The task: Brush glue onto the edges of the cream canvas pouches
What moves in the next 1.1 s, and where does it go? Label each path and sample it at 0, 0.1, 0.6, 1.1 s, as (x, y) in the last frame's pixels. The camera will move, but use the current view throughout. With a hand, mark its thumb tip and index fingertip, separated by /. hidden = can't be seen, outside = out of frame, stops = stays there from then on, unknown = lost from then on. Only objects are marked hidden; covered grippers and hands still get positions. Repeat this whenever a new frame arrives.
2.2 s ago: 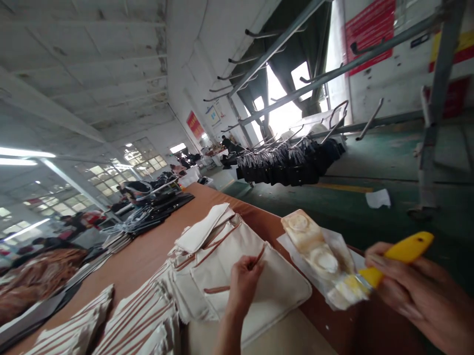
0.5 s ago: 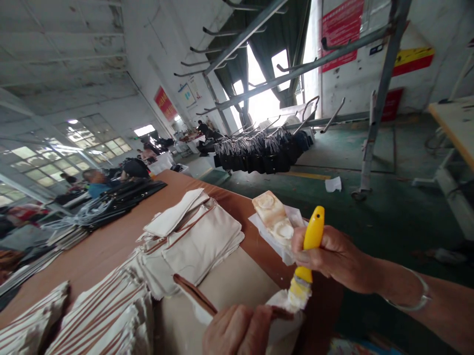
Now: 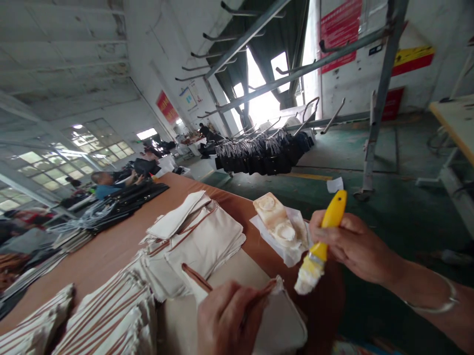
yellow-handled glue brush: (322, 243) (333, 216) (293, 223) (298, 234)
cream canvas pouch with brown zipper: (252, 320) (255, 325) (245, 309) (249, 319)
left hand: (261, 302)/(260, 295) (253, 303)/(249, 286) (216, 289)/(211, 287) (227, 291)/(223, 297)
right hand: (313, 231)/(318, 242) (326, 207)/(328, 218) (290, 222)/(290, 226) (294, 236)/(291, 239)

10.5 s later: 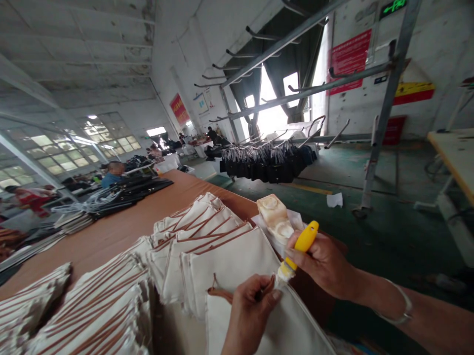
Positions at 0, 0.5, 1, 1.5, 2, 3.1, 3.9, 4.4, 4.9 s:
yellow-handled glue brush: (297, 253) (293, 253) (305, 251) (299, 262) (310, 269) (293, 229) (299, 228) (314, 233) (319, 234)
cream canvas pouch with brown zipper: (267, 323) (269, 328) (266, 339) (262, 345) (264, 341) (238, 306) (242, 318) (245, 327) (246, 326)
left hand: (282, 293)/(279, 297) (288, 300)/(280, 302) (290, 316)/(288, 320) (294, 325)/(289, 328) (280, 315)/(276, 320) (224, 306)/(221, 314) (227, 277)/(223, 279) (232, 308)/(237, 300) (230, 295)/(230, 301)
right hand: (287, 249)/(291, 257) (286, 254)/(291, 262) (296, 246)/(300, 256) (294, 254)/(301, 264) (298, 263)/(304, 271) (293, 230)/(292, 233) (296, 223)/(296, 231) (312, 226)/(318, 242) (316, 227)/(325, 246)

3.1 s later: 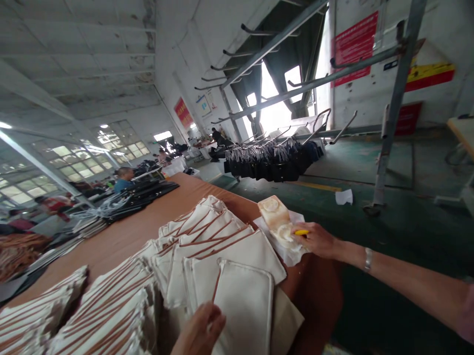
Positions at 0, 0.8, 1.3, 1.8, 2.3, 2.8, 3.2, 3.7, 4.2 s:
yellow-handled glue brush: (295, 233) (299, 234) (314, 240) (319, 241) (290, 242) (288, 251) (287, 251) (272, 248) (271, 245)
cream canvas pouch with brown zipper: (241, 311) (244, 322) (244, 334) (245, 333) (246, 329) (246, 337) (245, 331) (253, 333) (256, 332)
left hand: (224, 313)/(222, 320) (228, 282)/(224, 283) (231, 315)/(237, 307) (229, 302)/(230, 307) (232, 300)/(231, 308) (236, 317)/(234, 303) (231, 290)/(227, 295) (244, 289)/(242, 287) (253, 291)/(252, 293)
right hand: (294, 234)/(293, 237) (294, 229)/(295, 237) (311, 232)/(318, 249) (316, 233)/(326, 254) (287, 233)/(295, 247) (285, 242)/(291, 254) (284, 241)/(292, 256) (268, 237)/(272, 248) (261, 244)/(266, 250)

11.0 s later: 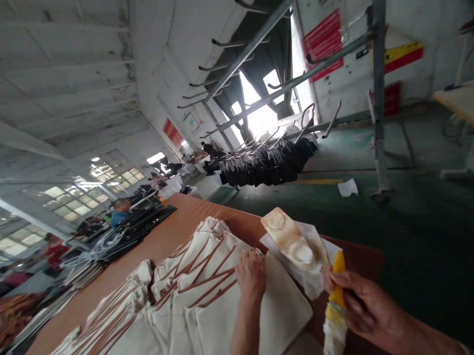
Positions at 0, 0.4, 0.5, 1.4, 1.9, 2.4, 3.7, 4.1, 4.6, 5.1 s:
yellow-handled glue brush: (337, 301) (341, 288) (340, 277) (334, 316) (341, 309) (333, 326) (383, 263) (338, 297) (286, 343) outside
cream canvas pouch with brown zipper: (265, 311) (268, 326) (271, 333) outside outside outside outside outside outside outside
left hand: (260, 258)/(259, 257) (270, 277)/(269, 284) (271, 286)/(271, 292) outside outside outside outside outside outside outside
right hand: (332, 275)/(331, 287) (340, 267)/(343, 283) (337, 263)/(339, 275) (317, 319)/(321, 335) (327, 308)/(330, 319) (321, 329)/(330, 339) (368, 250)/(379, 269) (328, 288)/(345, 308) (274, 332)/(285, 343) outside

